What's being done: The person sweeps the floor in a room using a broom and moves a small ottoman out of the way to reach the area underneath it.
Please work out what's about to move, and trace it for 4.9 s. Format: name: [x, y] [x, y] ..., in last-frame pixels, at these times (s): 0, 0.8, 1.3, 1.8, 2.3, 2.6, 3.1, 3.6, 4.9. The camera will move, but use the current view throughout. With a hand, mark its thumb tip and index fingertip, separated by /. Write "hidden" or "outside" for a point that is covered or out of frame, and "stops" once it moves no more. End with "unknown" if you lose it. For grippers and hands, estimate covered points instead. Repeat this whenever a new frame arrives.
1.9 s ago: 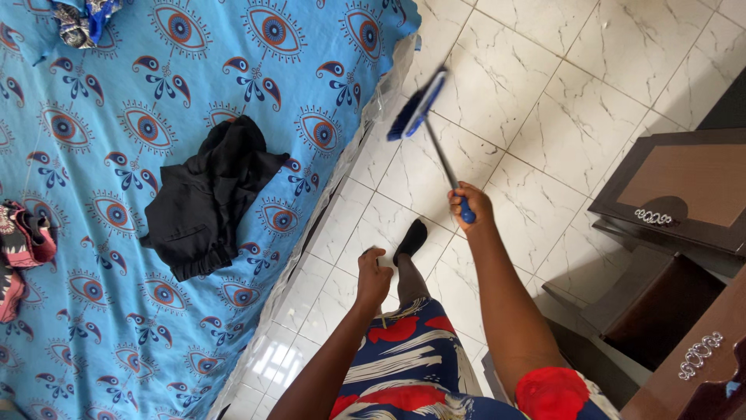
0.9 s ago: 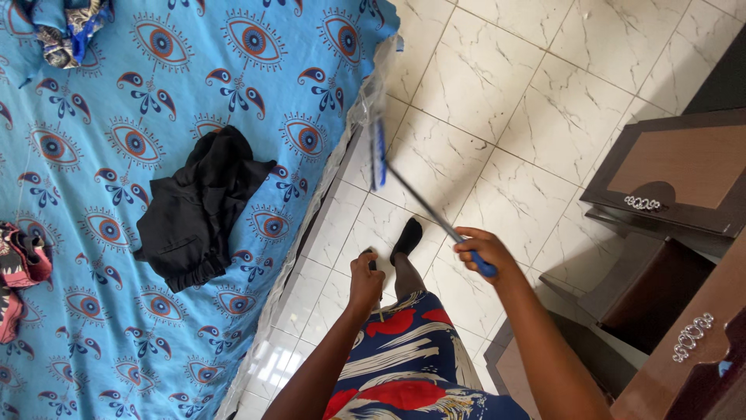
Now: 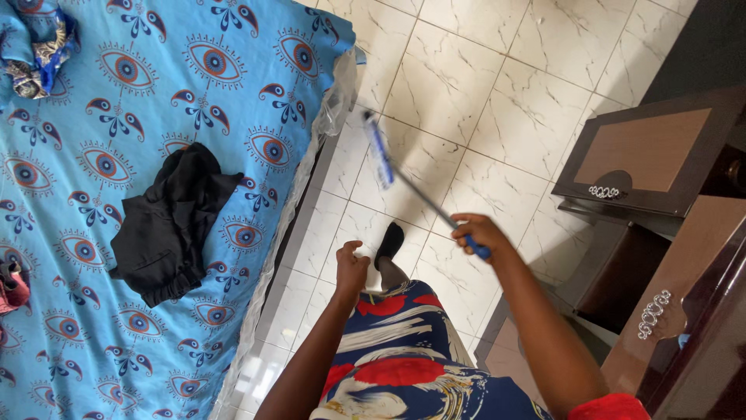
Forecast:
blue broom with metal handle: [420, 194] [441, 145] [402, 113] [387, 80] [437, 40] [386, 2] [424, 15] outside outside
left hand: [366, 258]/[361, 241] [373, 216]/[367, 199] [350, 160]/[348, 144] [346, 150]/[344, 134] [357, 119]/[353, 105] [377, 92]/[371, 79] [397, 63]/[388, 55] [397, 49]/[388, 43] [419, 48]/[412, 37]
right hand: [456, 232]/[452, 219] [439, 206]/[446, 189] [418, 144]/[421, 139] [415, 124]/[415, 119] [446, 82]/[451, 78] [416, 50]/[416, 48] [458, 45]/[456, 48] [459, 10]/[456, 14] [506, 38]/[500, 39]

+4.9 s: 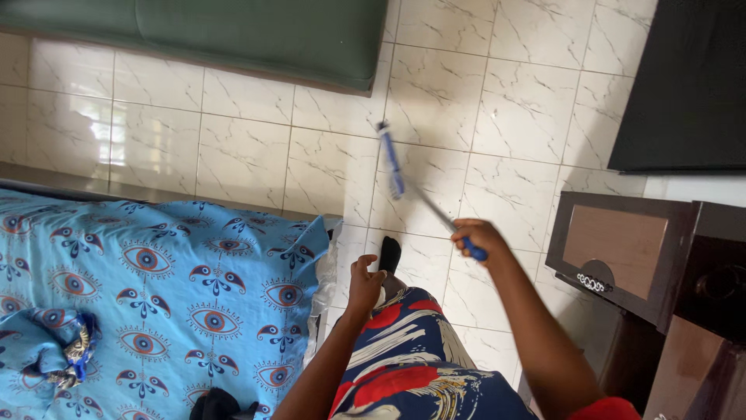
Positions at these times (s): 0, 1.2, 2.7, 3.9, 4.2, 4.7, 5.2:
blue broom with metal handle: [422, 196] [453, 192] [453, 291] [468, 181] [439, 225] [494, 179] [479, 348]
left hand: [383, 273]/[375, 257] [403, 217]/[401, 205] [464, 205]/[463, 204] [446, 141]/[443, 143] [447, 142]/[445, 145] [449, 163]/[446, 162] [477, 243]/[472, 239]
right hand: [456, 236]/[453, 224] [461, 247]/[464, 232] [436, 310]/[432, 307] [433, 206]/[432, 203] [414, 223]/[412, 220] [457, 204]/[457, 200] [451, 329]/[448, 329]

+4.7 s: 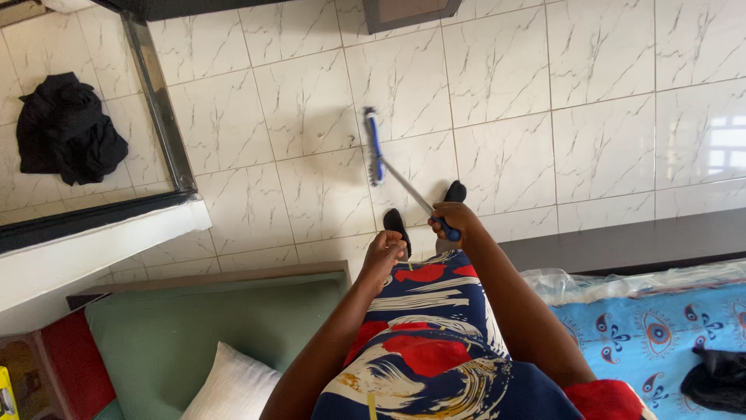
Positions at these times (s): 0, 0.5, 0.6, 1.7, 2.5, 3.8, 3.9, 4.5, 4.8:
blue broom with metal handle: [401, 180] [586, 110] [604, 102] [626, 59] [608, 42] outside [538, 13] [521, 52] [466, 63]
left hand: [404, 242]/[402, 238] [473, 190]/[468, 188] [482, 183]/[476, 182] [512, 163]/[508, 160] [523, 155]/[522, 150] [480, 154]/[478, 152] [479, 157]/[475, 157] [464, 163]/[463, 158] [444, 176]/[445, 172]
right hand: [436, 210]/[432, 210] [569, 150]/[569, 152] [581, 140]/[582, 142] [602, 104]/[602, 105] [596, 100]/[597, 91] [562, 51]/[558, 47] [546, 66]/[548, 64] [532, 115]/[531, 105] [471, 123]/[475, 119]

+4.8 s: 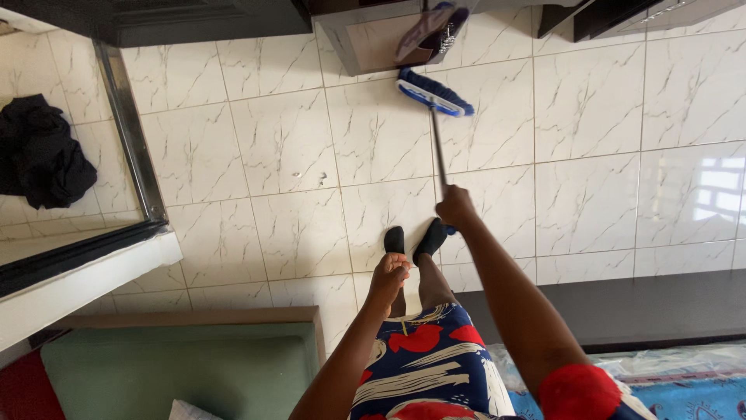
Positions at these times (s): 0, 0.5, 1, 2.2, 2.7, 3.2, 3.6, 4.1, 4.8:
blue broom with metal handle: [437, 142] [404, 157] [445, 171] [379, 213] [455, 168] [475, 133] [473, 124] [456, 104] [436, 133]
left hand: [405, 268]/[407, 259] [401, 268]/[404, 258] [394, 273]/[395, 264] [397, 273]/[390, 248] [457, 188]/[456, 170] [473, 142]/[470, 135] [468, 129]/[466, 126] [436, 113]/[436, 112] [412, 146]/[411, 146]
right hand: [440, 206]/[445, 198] [440, 228]/[433, 213] [445, 231]/[449, 227] [403, 273]/[404, 255] [482, 216]/[477, 211] [546, 109]/[538, 111] [536, 75]/[531, 80] outside/[527, 9] [549, 25]/[544, 24]

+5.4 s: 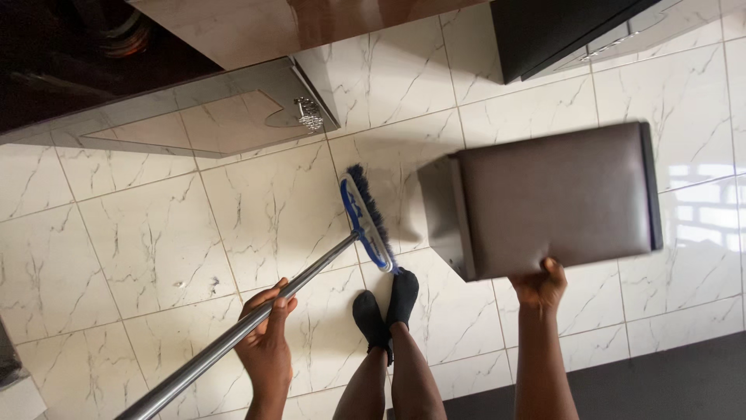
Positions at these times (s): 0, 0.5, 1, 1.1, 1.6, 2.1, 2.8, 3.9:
blue broom with metal handle: [308, 275] [369, 249] [444, 242] [455, 225] [486, 123] [502, 115] [473, 114] [495, 112]
small brown padded ottoman: [545, 201] [576, 254] stops
left hand: [281, 299]/[280, 290] [369, 281]/[367, 272] [444, 236]/[445, 216] [450, 224]/[452, 200] [492, 134]/[488, 102] [511, 128]/[511, 103] [471, 117]/[463, 102] [478, 112]/[480, 92]
right hand: [547, 260]/[544, 253] [575, 310]/[572, 308] [472, 411]/[483, 313] [457, 378]/[490, 307] [472, 175]/[484, 151] [508, 184]/[508, 161] [503, 168]/[494, 155] [527, 156]/[518, 139]

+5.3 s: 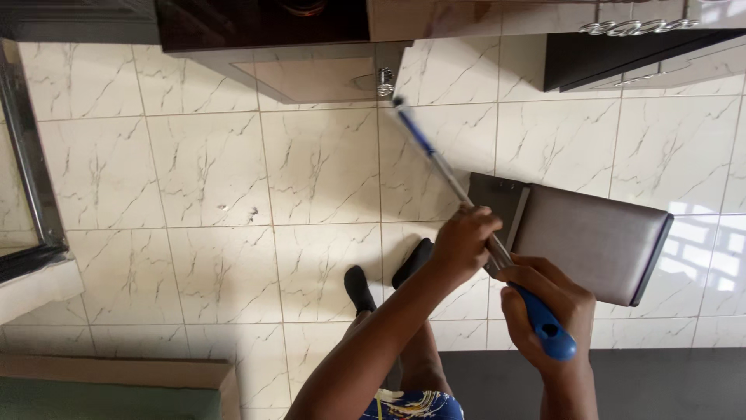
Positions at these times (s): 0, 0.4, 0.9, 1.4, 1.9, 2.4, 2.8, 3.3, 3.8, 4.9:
blue broom with metal handle: [458, 190] [379, 207] [313, 223] [314, 251] [378, 261] [346, 261] [389, 252] [406, 193] [352, 162] [344, 103]
left hand: [486, 248]/[492, 233] [402, 231]/[405, 228] [363, 257]/[363, 255] [358, 282]/[355, 274] [406, 289]/[415, 278] [389, 282]/[391, 271] [408, 265]/[417, 256] [408, 195]/[400, 184] [361, 179]/[338, 149] [390, 204]/[375, 180]
right hand: [511, 285]/[503, 270] [393, 250]/[390, 241] [346, 298]/[342, 292] [338, 318]/[329, 309] [357, 340]/[363, 339] [405, 335]/[394, 330] [456, 309]/[452, 302] [439, 230]/[443, 206] [340, 123]/[354, 121] [404, 182]/[415, 160]

